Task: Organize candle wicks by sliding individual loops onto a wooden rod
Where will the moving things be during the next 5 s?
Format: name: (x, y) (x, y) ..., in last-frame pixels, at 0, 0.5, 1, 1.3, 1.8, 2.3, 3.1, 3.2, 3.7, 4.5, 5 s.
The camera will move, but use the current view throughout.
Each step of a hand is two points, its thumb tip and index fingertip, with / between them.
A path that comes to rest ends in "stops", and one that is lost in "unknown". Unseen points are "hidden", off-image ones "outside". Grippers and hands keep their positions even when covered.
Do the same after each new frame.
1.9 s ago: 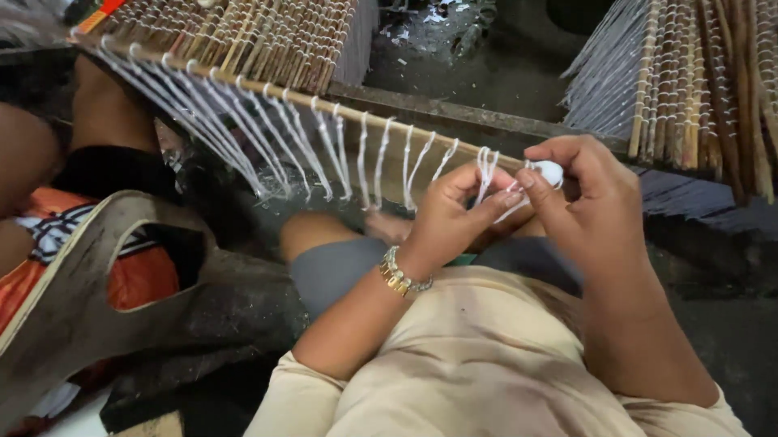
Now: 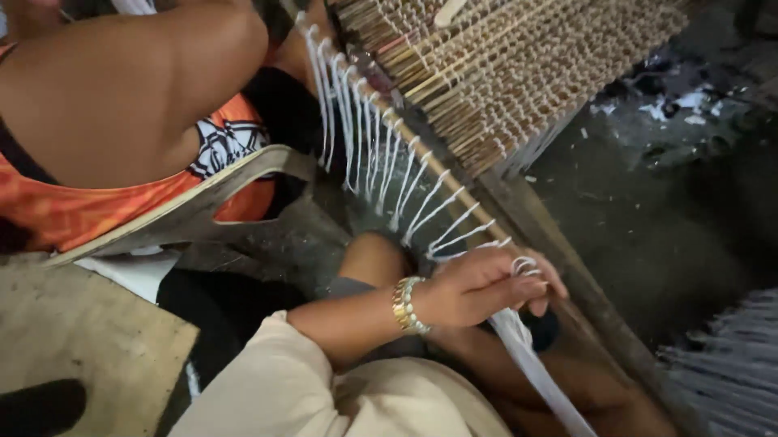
wooden rod strung with wicks: (407, 136) (408, 126) (506, 162) (527, 182) (488, 187) (432, 181) (382, 164) (384, 160) (394, 153) (428, 174) (757, 245)
left hand: (544, 289)/(535, 314) (524, 255)/(542, 271) (613, 367)/(638, 381) (619, 411)/(658, 405) (544, 356)/(567, 353) (526, 349)/(523, 336) (524, 368)/(525, 344) (527, 368)/(524, 353) (529, 358)/(532, 350) (509, 315)/(504, 347) (470, 303)/(469, 315)

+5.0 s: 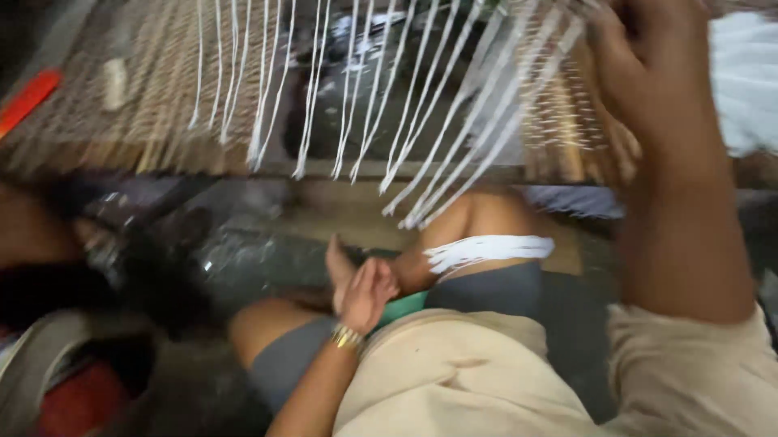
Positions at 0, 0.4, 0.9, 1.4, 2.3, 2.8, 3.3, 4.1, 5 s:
wooden rod strung with wicks: (422, 61) outside (486, 47) (521, 53) (531, 67) (523, 74) stops
bundle of white wicks: (490, 250) (490, 250) (490, 250) (490, 250) (490, 250) (490, 250) (473, 245) (460, 244) (369, 277)
left hand: (375, 264)/(384, 273) (377, 278)/(383, 287) (381, 278)/(386, 283) (382, 277)/(386, 284) (356, 266)/(364, 270) (362, 253)/(385, 298) (349, 280)/(366, 298) (412, 281)/(391, 230) (382, 280)/(375, 253)
right hand: (603, 7)/(590, 9) outside (508, 122)/(495, 119) (520, 153)/(518, 134) (524, 158)/(520, 162) (535, 236)/(535, 229) (542, 236)/(546, 220) (475, 230)/(459, 234) (600, 138)/(612, 136)

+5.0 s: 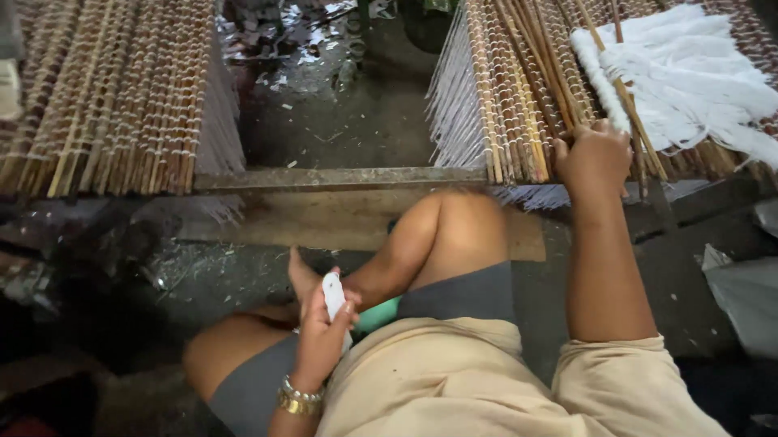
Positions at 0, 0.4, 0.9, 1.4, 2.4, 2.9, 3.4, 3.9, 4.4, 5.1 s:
bundle of white wicks: (334, 299) (308, 274) (319, 231) (337, 226) (263, 272) (351, 228) (403, 305) (382, 270) (385, 262) (393, 253)
reddish-brown wooden rod: (557, 67) (588, 79) (491, 299) (476, 298) (262, 213) (285, 180) (416, 266) (402, 251) (334, 237) (347, 220)
left hand: (348, 301)/(339, 272) (302, 267)/(294, 231) (313, 232)/(313, 200) (329, 237)/(327, 217) (296, 217)/(307, 205) (334, 213)/(349, 201) (256, 265)/(329, 248) (334, 276)/(342, 257) (373, 248)/(375, 243) (372, 247)/(387, 243)
right hand: (556, 143)/(568, 140) (582, 133)/(588, 126) (438, 284)/(452, 283) (418, 277)/(426, 280) (477, 207)/(477, 198) (457, 252)/(449, 255) (403, 265)/(383, 252) (396, 271)/(394, 255) (400, 240)/(398, 234) (415, 230)/(403, 221)

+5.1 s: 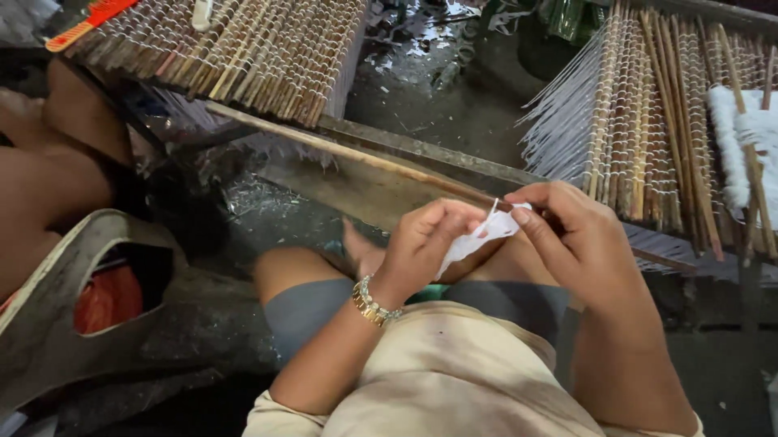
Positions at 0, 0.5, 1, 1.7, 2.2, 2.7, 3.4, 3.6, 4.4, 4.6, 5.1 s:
bundle of white wicks: (480, 234) (472, 245) (472, 234) (478, 238) (483, 246) (476, 236) (506, 219) (528, 212) (478, 214) (471, 247) (508, 268)
reddish-brown wooden rod: (456, 188) (436, 199) (467, 197) (452, 207) (476, 207) (459, 197) (494, 185) (529, 150) (480, 177) (451, 202) (442, 233)
left hand: (470, 219)/(481, 222) (454, 229)/(463, 221) (426, 201)/(441, 202) (472, 234)/(478, 228) (403, 203)/(416, 204) (404, 182)/(413, 209) (329, 164)/(342, 170) (326, 177)/(348, 202) (433, 201)/(442, 189) (364, 212)/(393, 214) (325, 205)/(315, 198)
right hand: (520, 215)/(508, 205) (501, 223)/(499, 212) (515, 213)/(509, 209) (501, 223)/(501, 224) (510, 222)/(521, 221) (495, 217)/(499, 218) (546, 193)/(554, 194) (576, 168)/(585, 170) (492, 185)/(506, 180) (507, 223)/(513, 217) (544, 270)/(542, 252)

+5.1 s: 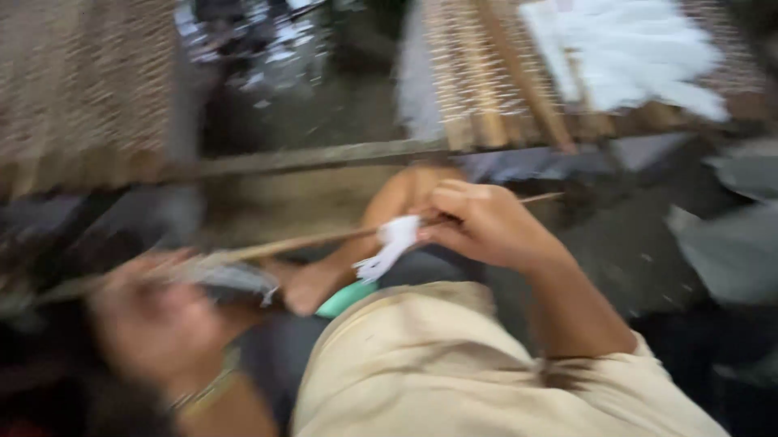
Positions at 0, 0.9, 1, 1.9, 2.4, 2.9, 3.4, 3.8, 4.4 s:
bundle of white wicks: (391, 245) (334, 294) (336, 265) (357, 227) (356, 222) (352, 228) (362, 218) (348, 228) (346, 234)
reddish-brown wooden rod: (316, 240) (364, 255) (381, 228) (294, 199) (309, 188) (304, 191) (302, 198) (335, 190) (322, 194)
left hand: (182, 267)/(174, 263) (310, 282)/(326, 301) (302, 275)/(289, 231) (333, 213)/(342, 205) (314, 208)/(323, 201) (293, 213)/(302, 214) (342, 208)/(329, 195) (299, 217)/(305, 207) (284, 209)/(308, 218)
right hand: (420, 233)/(416, 217) (368, 248)/(366, 244) (385, 233)/(374, 219) (365, 200)/(361, 193) (368, 193)/(368, 189) (356, 201)/(366, 196) (365, 188)/(360, 191) (376, 194)/(376, 188) (366, 195)/(370, 193)

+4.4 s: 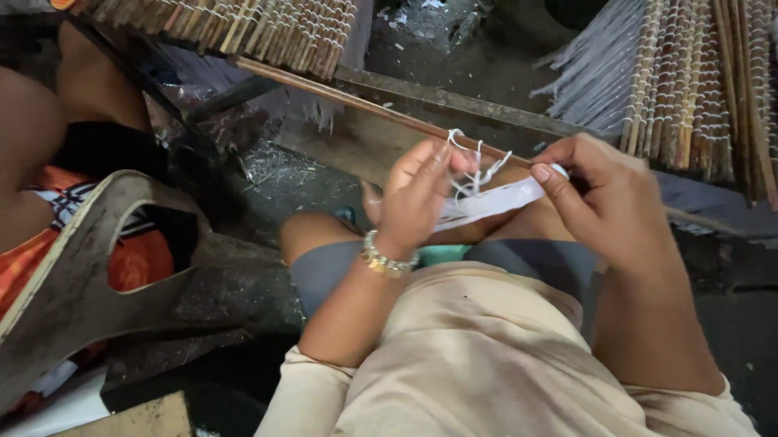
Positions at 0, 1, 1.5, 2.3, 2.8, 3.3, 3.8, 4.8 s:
bundle of white wicks: (496, 200) (491, 183) (514, 181) (531, 168) (517, 181) (506, 186) (508, 185) (528, 183)
reddish-brown wooden rod: (492, 153) (517, 145) (534, 136) (497, 139) (444, 124) (432, 126) (434, 121) (417, 107)
left hand: (449, 153)/(465, 170) (338, 115)/(354, 122) (349, 109)/(360, 118) (513, 151)/(531, 131) (512, 184)/(517, 175) (498, 180)/(510, 177) (467, 153)/(475, 155) (516, 179)/(519, 169)
right hand: (539, 171)/(539, 170) (547, 154)/(550, 151) (578, 142)/(578, 138) (544, 166)/(540, 149) (535, 160)/(553, 143) (526, 167)/(544, 161) (545, 161)/(539, 154) (563, 151)/(540, 149)

